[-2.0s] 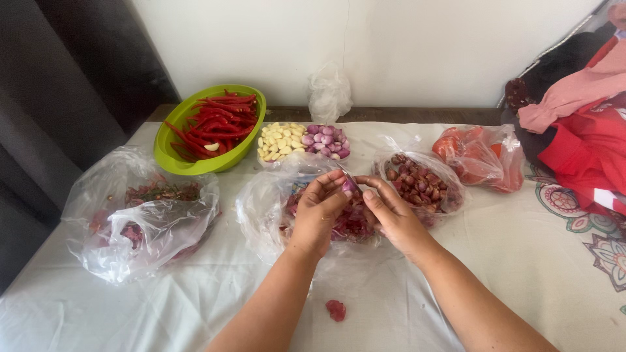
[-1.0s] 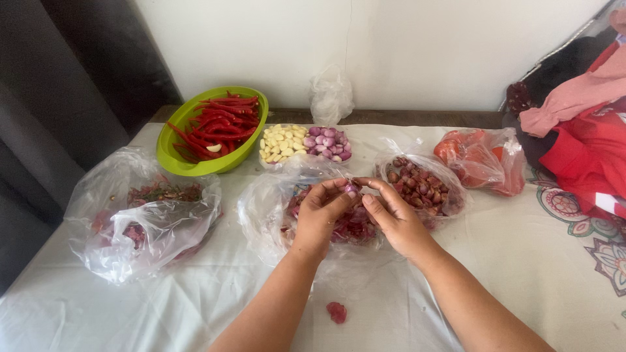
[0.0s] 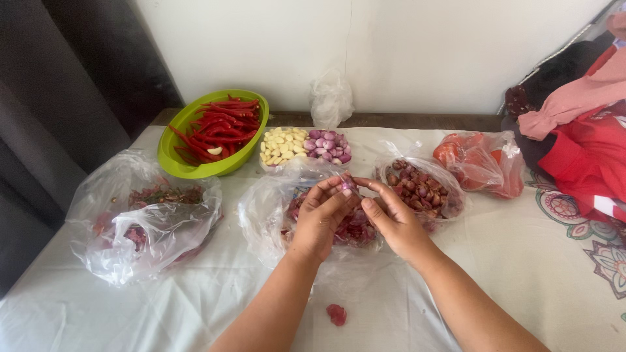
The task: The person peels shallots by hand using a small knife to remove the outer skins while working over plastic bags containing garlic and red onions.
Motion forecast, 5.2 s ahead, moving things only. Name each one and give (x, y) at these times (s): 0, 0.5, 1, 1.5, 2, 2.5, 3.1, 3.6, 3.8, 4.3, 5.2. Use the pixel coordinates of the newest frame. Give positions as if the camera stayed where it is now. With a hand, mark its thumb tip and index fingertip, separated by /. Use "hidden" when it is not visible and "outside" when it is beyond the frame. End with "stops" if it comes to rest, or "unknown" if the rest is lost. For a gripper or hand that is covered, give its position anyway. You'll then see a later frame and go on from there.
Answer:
small knife with teal handle: (362, 192) (359, 189) (361, 189) (368, 197) (369, 191) (382, 206) (369, 195) (381, 178) (393, 171) (439, 165) (452, 157)
left hand: (343, 193)/(341, 180) (348, 197)/(345, 183) (349, 196)/(347, 182) (347, 196)/(345, 181) (345, 191)/(343, 179) (341, 190)/(340, 175) (340, 192)/(334, 165) (335, 141)/(332, 116) (319, 134)/(322, 111) (323, 136)/(323, 116) (381, 177)/(388, 174)
right hand: (365, 201)/(355, 181) (368, 197)/(359, 184) (372, 194)/(359, 186) (374, 194)/(360, 183) (373, 192)/(362, 183) (381, 185)/(367, 184) (376, 195)/(369, 200) (391, 184)/(383, 181) (401, 179)/(392, 179) (447, 161)/(437, 167) (455, 156)/(448, 158)

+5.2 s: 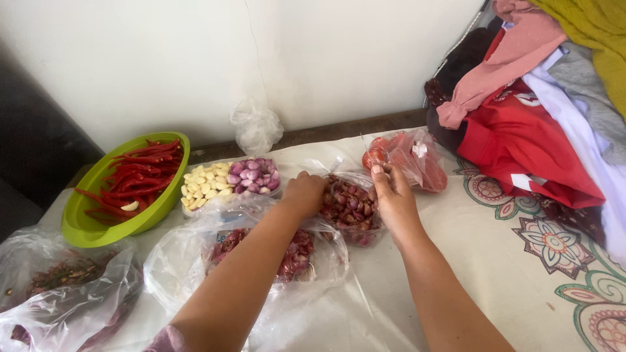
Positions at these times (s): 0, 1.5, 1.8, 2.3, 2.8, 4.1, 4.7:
small knife with teal handle: (374, 168) (269, 242) (267, 242) (298, 239) (293, 243) (273, 235) (274, 235)
small pale purple shallot: hidden (266, 239) (266, 241) (281, 241) (276, 239) (267, 233) (268, 233)
left hand: (319, 196)/(327, 191) (270, 249)/(264, 231) (271, 250)/(264, 236) (283, 252)/(280, 232) (281, 248)/(279, 228) (261, 238)/(268, 224) (264, 238)/(269, 224)
right hand: (374, 168)/(372, 169) (270, 251)/(276, 229) (269, 249)/(276, 231) (297, 222)/(292, 235) (293, 223)/(285, 241) (279, 239)/(269, 227) (279, 240)/(269, 230)

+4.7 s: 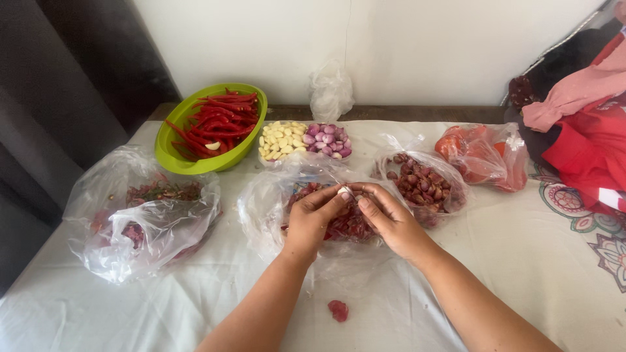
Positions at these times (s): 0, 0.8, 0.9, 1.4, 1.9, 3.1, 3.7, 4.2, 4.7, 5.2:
small knife with teal handle: (355, 196) (373, 208) (373, 208) (371, 211) (370, 210) (371, 208) (375, 208) (363, 195) (358, 195) (370, 188)
small pale purple shallot: (345, 194) (351, 192) (352, 190) (345, 193) (349, 197) (345, 190) (342, 189) (343, 194) (343, 196) (333, 182)
left hand: (343, 197)/(346, 186) (339, 193)/(343, 182) (344, 195)/(345, 184) (341, 191)/(342, 183) (338, 192)/(342, 183) (337, 194)/(336, 173) (343, 193)/(345, 179) (350, 205)/(342, 185) (350, 204)/(342, 189) (326, 188)/(338, 174)
right hand: (362, 201)/(348, 191) (372, 191)/(357, 195) (371, 190)/(357, 195) (371, 189)/(358, 200) (369, 192)/(357, 198) (369, 194)/(354, 190) (374, 189)/(363, 195) (368, 198)/(361, 189) (360, 201)/(355, 187) (375, 189)/(366, 189)

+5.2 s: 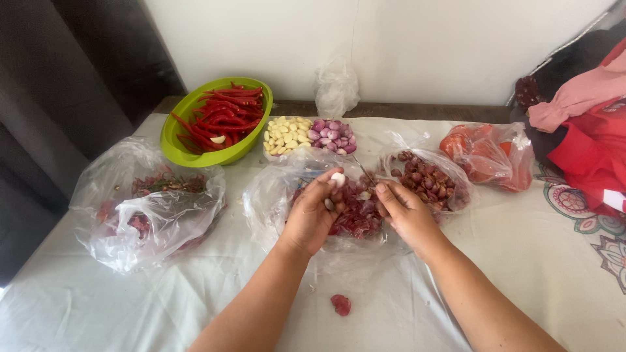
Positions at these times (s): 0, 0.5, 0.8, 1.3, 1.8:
small pale purple shallot: (337, 179) (344, 185) (355, 193) (363, 202) (370, 205)
left hand: (331, 184)/(342, 170) (340, 186)/(339, 178) (353, 197)/(353, 188) (364, 204)/(361, 195) (371, 207)/(370, 200)
right hand: (379, 186)/(370, 187) (373, 194)/(365, 182) (370, 196)/(362, 190) (376, 190)/(367, 197) (384, 183)/(375, 195)

